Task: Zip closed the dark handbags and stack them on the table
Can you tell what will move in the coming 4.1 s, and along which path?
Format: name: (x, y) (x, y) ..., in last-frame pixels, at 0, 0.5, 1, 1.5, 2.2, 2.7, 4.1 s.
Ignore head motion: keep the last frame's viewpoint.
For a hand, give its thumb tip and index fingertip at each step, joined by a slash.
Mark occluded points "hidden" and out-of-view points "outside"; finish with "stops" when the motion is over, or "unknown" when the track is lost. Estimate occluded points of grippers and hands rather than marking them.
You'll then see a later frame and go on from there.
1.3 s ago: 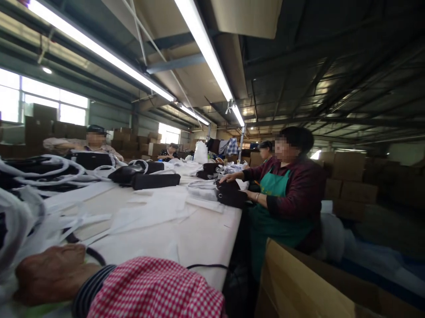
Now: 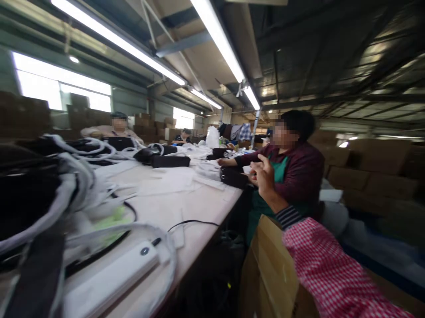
right hand: (251, 163)/(256, 156) (150, 213)/(146, 214) (84, 231)/(83, 221) (92, 203)/(97, 204) (84, 211)/(92, 209) (37, 231)/(51, 222) unknown

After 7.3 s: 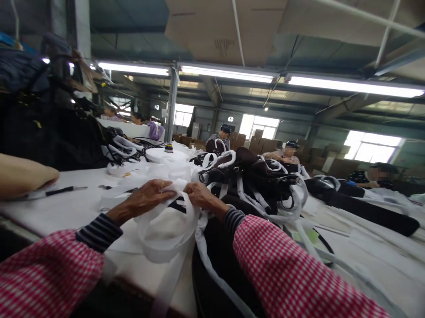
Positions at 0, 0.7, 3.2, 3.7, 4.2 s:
thin black strap with metal clasps: hidden (218, 140) outside (183, 258) (218, 238)
right hand: (184, 198)/(181, 198) (208, 146)/(206, 164) unknown

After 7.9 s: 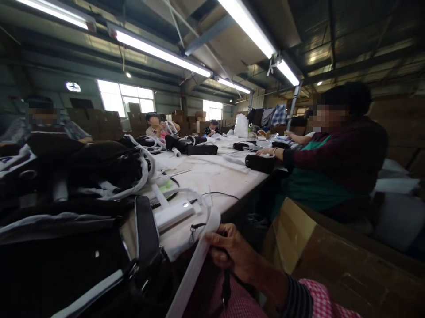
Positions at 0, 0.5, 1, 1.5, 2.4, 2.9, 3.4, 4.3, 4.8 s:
thin black strap with metal clasps: (224, 265) (224, 245) (183, 235) (177, 246) (178, 298) outside outside outside outside
white protective strap sleeve: (194, 269) (188, 261) (153, 305) outside outside outside outside outside outside
right hand: (205, 239)/(207, 247) (212, 220)/(216, 224) (163, 266)/(180, 263) (174, 264)/(166, 238) (184, 312)/outside outside outside outside outside

